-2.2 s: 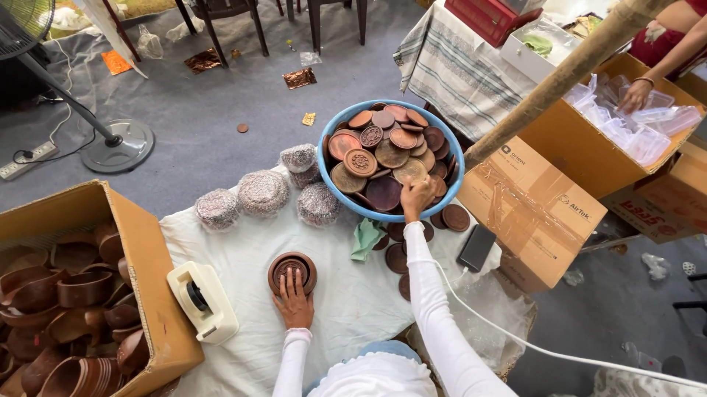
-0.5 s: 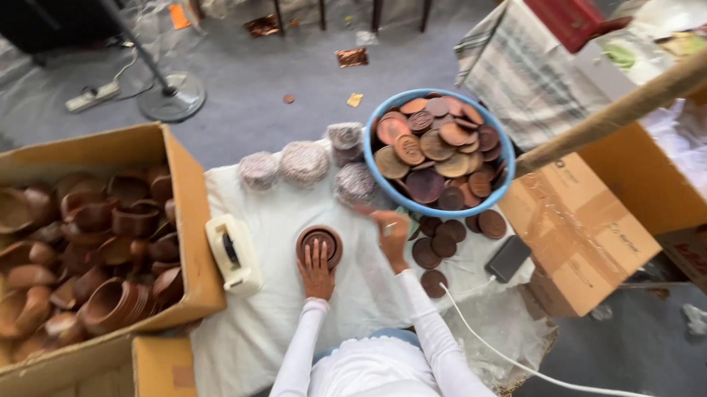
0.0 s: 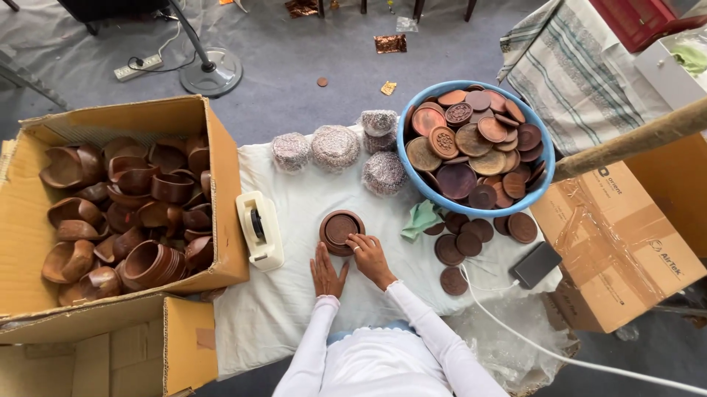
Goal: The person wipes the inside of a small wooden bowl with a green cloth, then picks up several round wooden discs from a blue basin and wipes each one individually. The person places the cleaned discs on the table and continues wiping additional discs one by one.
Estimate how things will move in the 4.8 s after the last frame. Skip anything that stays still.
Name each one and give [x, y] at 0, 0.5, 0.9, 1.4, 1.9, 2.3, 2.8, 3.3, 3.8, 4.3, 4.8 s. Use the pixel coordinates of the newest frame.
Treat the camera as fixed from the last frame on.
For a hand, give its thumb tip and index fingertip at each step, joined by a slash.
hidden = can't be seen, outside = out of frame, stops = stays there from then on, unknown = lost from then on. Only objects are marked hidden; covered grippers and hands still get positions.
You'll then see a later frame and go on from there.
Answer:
small round wooden bowl: [341, 232] [341, 232] [337, 237] [334, 246] [332, 244] [337, 238] [313, 255] [320, 243] [356, 227] [357, 217] [356, 227]
reddish-brown wooden disc: [341, 229] [341, 232] [336, 236] [332, 246] [331, 242] [335, 236] hidden hidden hidden hidden hidden
reddish wooden disc: hidden hidden hidden hidden hidden hidden hidden hidden [341, 249] [341, 249] [306, 235]
dark rimmed wooden disc: hidden hidden hidden hidden hidden hidden hidden hidden [307, 272] [289, 270] [261, 286]
left hand: [348, 263]/[321, 243] [349, 265]/[323, 245] [341, 266]/[314, 246] [336, 270]/[306, 243] [337, 268]/[308, 246] [330, 252]/[310, 236] [284, 259]/[306, 243] [294, 253]/[309, 242] [302, 251]/[294, 242] [327, 252]/[302, 233] [313, 248]/[322, 225]
right hand: [356, 251]/[347, 240] [350, 242]/[357, 224] [347, 221]/[360, 217] [341, 240]/[353, 242] [347, 238]/[350, 240] [348, 232]/[352, 234] [322, 272]/[315, 251] [325, 261]/[330, 240] [366, 228]/[378, 228] [360, 225]/[378, 218] [372, 224]/[381, 228]

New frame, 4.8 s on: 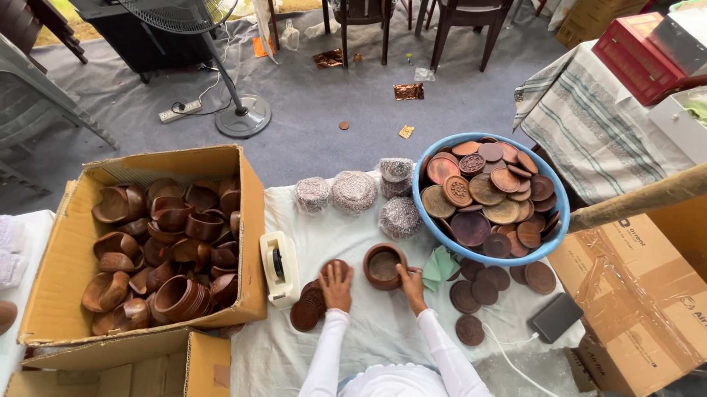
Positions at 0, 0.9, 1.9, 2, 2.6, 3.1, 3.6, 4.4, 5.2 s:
small round wooden bowl: [384, 267] [371, 269] [371, 269] [371, 269] [371, 269] [371, 269] [371, 269] [395, 282] [383, 267]
green cloth: [440, 267] [440, 267] [440, 267] [440, 267] [440, 267] [440, 267] [440, 267] [440, 267] [452, 260]
small bubble-wrapped patterned bundle: [395, 169] [397, 173] [280, 204] [278, 204] [273, 199] [274, 202] [284, 203] stops
reddish wooden disc: [335, 272] [316, 276] stops
dark rimmed wooden disc: [304, 315] [304, 315] [304, 315] [304, 315] [304, 315] [304, 315] [304, 315] [304, 315] [306, 342]
left hand: [341, 286]/[350, 263] [337, 283]/[331, 262] [338, 286]/[329, 263] [337, 286]/[329, 263] [336, 286]/[328, 263] [335, 286]/[326, 267] [335, 287]/[327, 264] [337, 292]/[326, 270] [330, 311]/[311, 293]
right hand: [400, 264]/[408, 268] [394, 179]/[390, 166] [280, 219]/[275, 212] [280, 217]/[272, 209] [275, 218]/[275, 186] [271, 218]/[280, 194] [287, 233]/[285, 198] [374, 305]/[375, 277] [421, 272]/[435, 253]

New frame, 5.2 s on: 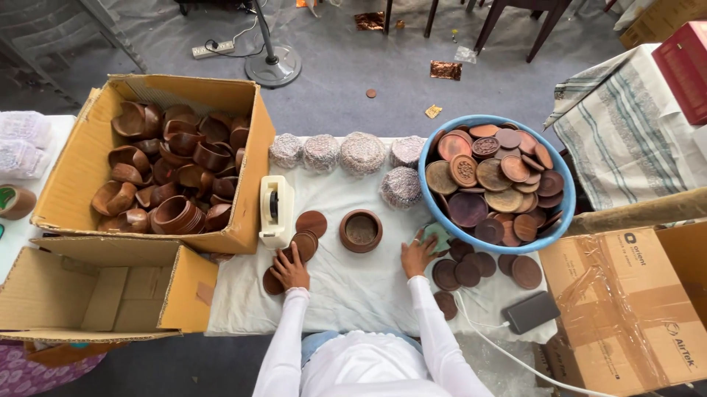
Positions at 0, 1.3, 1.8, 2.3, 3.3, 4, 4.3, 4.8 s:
green cloth: [434, 236] [367, 243] [374, 249] [370, 253] [352, 257] [354, 255] [357, 248] [357, 257]
brown wooden disc: [291, 259] [316, 222] stops
left hand: [307, 260]/[292, 239] [349, 237]/[362, 236] [337, 245]/[367, 245] [341, 247]/[365, 248] [328, 242]/[356, 243] [329, 243]/[357, 246] stops
right hand: [402, 242]/[420, 227] [370, 255]/[375, 230] [361, 261]/[370, 239] [353, 259]/[363, 241] [347, 272]/[348, 250] [346, 268]/[348, 248] [346, 253]/[355, 237] [355, 260]/[362, 243]

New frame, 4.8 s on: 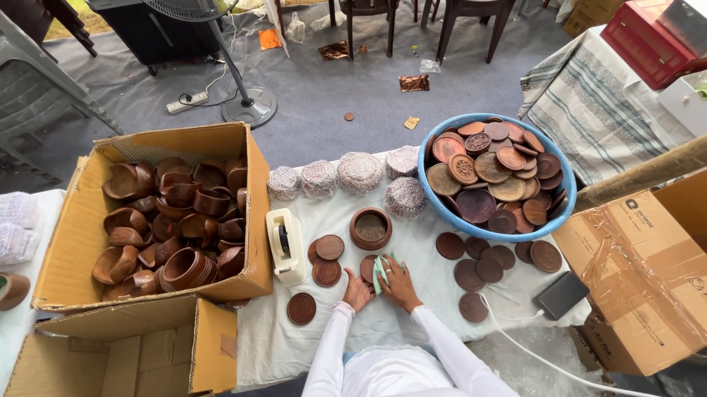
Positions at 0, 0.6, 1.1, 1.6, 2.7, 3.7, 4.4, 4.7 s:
green cloth: [380, 272] [377, 277] [372, 272] [377, 269] [370, 262] [376, 264] [373, 257] [385, 256]
left hand: [344, 265]/[378, 264] [346, 262]/[378, 262] [347, 264]/[377, 262] [345, 265]/[380, 264] [351, 264]/[374, 262] [371, 275]/[372, 269] stops
right hand: [378, 276]/[380, 258] [375, 280]/[376, 261] [367, 285]/[359, 272] [377, 277]/[374, 259] [366, 273]/[361, 255] [369, 265]/[368, 257] [362, 268]/[362, 256] [386, 250]/[381, 249]

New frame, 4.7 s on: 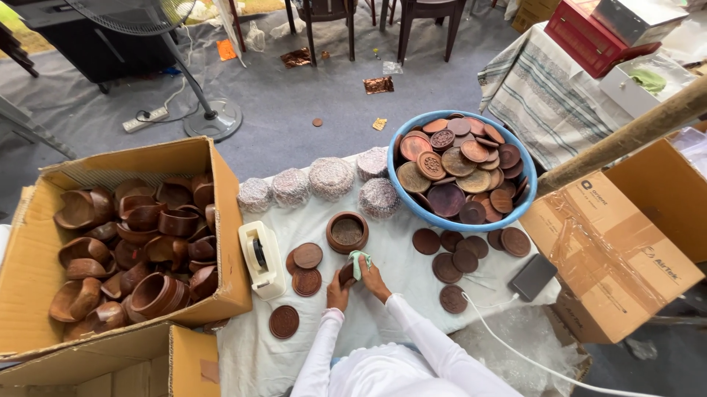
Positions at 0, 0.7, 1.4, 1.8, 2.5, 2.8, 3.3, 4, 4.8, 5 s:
green cloth: [359, 262] [362, 266] [362, 264] [346, 268] [349, 274] [362, 262] [352, 267] [347, 269] [343, 262] [347, 267]
right hand: [359, 256]/[355, 256] [363, 262]/[358, 262] [359, 256]/[363, 257] [341, 268]/[339, 259] [349, 281]/[341, 260] [361, 253]/[360, 261] [353, 261]/[348, 258] [343, 272]/[341, 254] [338, 270]/[334, 255] [344, 266]/[343, 253]

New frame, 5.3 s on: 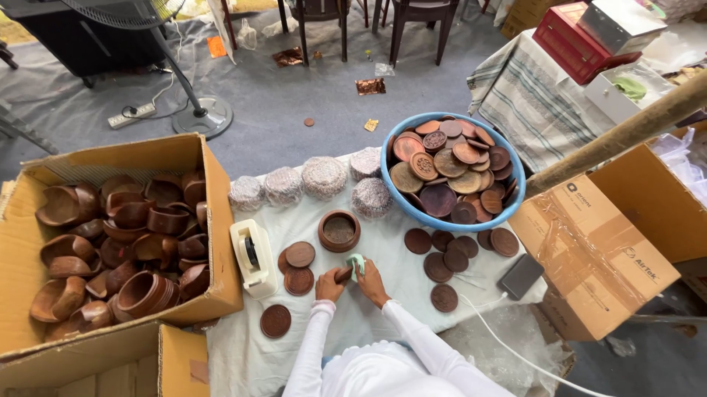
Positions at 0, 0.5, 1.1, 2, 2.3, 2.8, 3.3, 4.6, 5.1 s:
green cloth: [356, 265] [348, 269] [350, 269] [347, 258] [347, 270] [341, 266] [348, 257] [352, 259] [343, 271]
left hand: [347, 277]/[344, 266] [331, 272]/[343, 266] [308, 270]/[340, 261] [316, 267]/[338, 261] [314, 264]/[341, 261] [315, 266]/[337, 263] [316, 265]/[341, 257] [311, 266]/[340, 258] [309, 268]/[339, 260]
right hand: [356, 261]/[357, 253] [343, 288]/[338, 265] [353, 285]/[336, 271] [341, 271]/[336, 254] [344, 288]/[335, 275] [335, 284]/[330, 267] [344, 266]/[342, 250] [351, 271]/[345, 254] [344, 286]/[333, 270]

